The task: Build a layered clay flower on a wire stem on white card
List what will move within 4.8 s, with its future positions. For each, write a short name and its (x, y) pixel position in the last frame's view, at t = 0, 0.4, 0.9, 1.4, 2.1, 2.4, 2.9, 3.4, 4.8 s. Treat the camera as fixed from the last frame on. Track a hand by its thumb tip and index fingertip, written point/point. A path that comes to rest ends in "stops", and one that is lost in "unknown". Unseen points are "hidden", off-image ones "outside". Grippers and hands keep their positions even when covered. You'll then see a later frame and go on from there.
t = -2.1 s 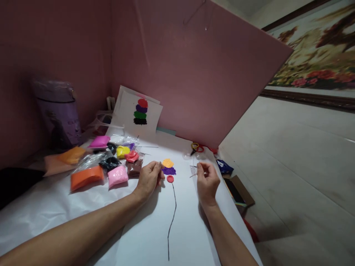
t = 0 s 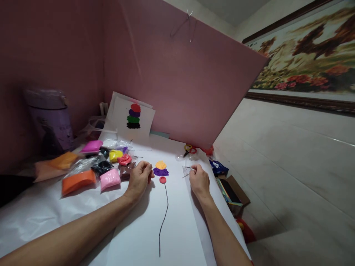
clear plastic fork: (186, 172) (186, 171) (175, 173) (164, 172) (165, 171) (166, 171) (157, 170) (160, 173) (160, 176)
left hand: (152, 163)/(151, 170) (154, 164)/(153, 170) (161, 169)/(160, 166) (164, 171)/(163, 174) (163, 168)/(164, 172) (166, 172)/(169, 173) (157, 164)/(157, 169) (160, 170)/(159, 175) (155, 174)/(157, 176)
right hand: (194, 170)/(191, 167) (188, 168)/(188, 170) (178, 169)/(175, 172) (169, 177)/(167, 176) (173, 170)/(172, 174) (169, 172)/(171, 177) (172, 172)/(171, 176) (171, 174)/(169, 178) (172, 177)/(169, 179)

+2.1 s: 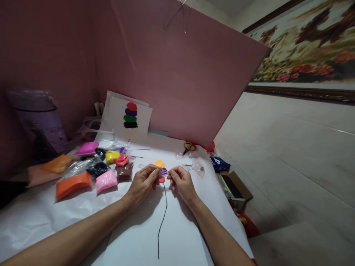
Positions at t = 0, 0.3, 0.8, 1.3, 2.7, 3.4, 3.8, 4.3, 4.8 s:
clear plastic fork: (161, 171) (161, 172) (153, 170) (155, 173) (155, 176) (151, 175) (154, 173) (157, 175) (157, 176)
left hand: (159, 169)/(161, 173) (163, 172)/(166, 173) (154, 165)/(155, 169) (157, 170)/(157, 175) (153, 174)/(155, 176) (151, 170)/(150, 171) (156, 170)/(154, 173) (158, 173)/(157, 176) (157, 173)/(157, 176)

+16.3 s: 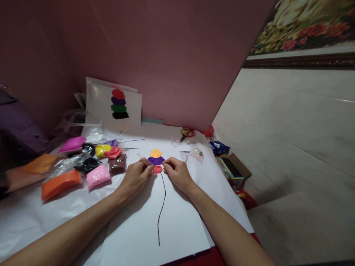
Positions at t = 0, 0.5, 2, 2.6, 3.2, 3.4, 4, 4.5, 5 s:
clear plastic fork: (153, 168) (152, 168) (148, 167) (147, 166) (150, 167) (149, 167) (148, 167) (146, 166) (152, 168)
left hand: (154, 164)/(153, 170) (151, 164)/(150, 171) (147, 161)/(146, 169) (148, 161)/(145, 169) (150, 163)/(148, 169) (149, 163)/(147, 169) (147, 163)/(145, 169) (146, 161)/(143, 169) (152, 163)/(150, 169)

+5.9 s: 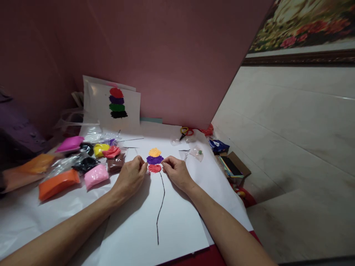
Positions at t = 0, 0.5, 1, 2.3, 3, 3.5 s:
left hand: (147, 162)/(144, 168) (151, 161)/(148, 169) (153, 163)/(151, 168) (156, 172)/(158, 168) (143, 155)/(146, 162) (144, 155)/(145, 166)
right hand: (165, 164)/(162, 167) (165, 164)/(161, 167) (165, 164)/(162, 167) (159, 172)/(155, 171) (162, 160)/(165, 159) (160, 161)/(162, 162)

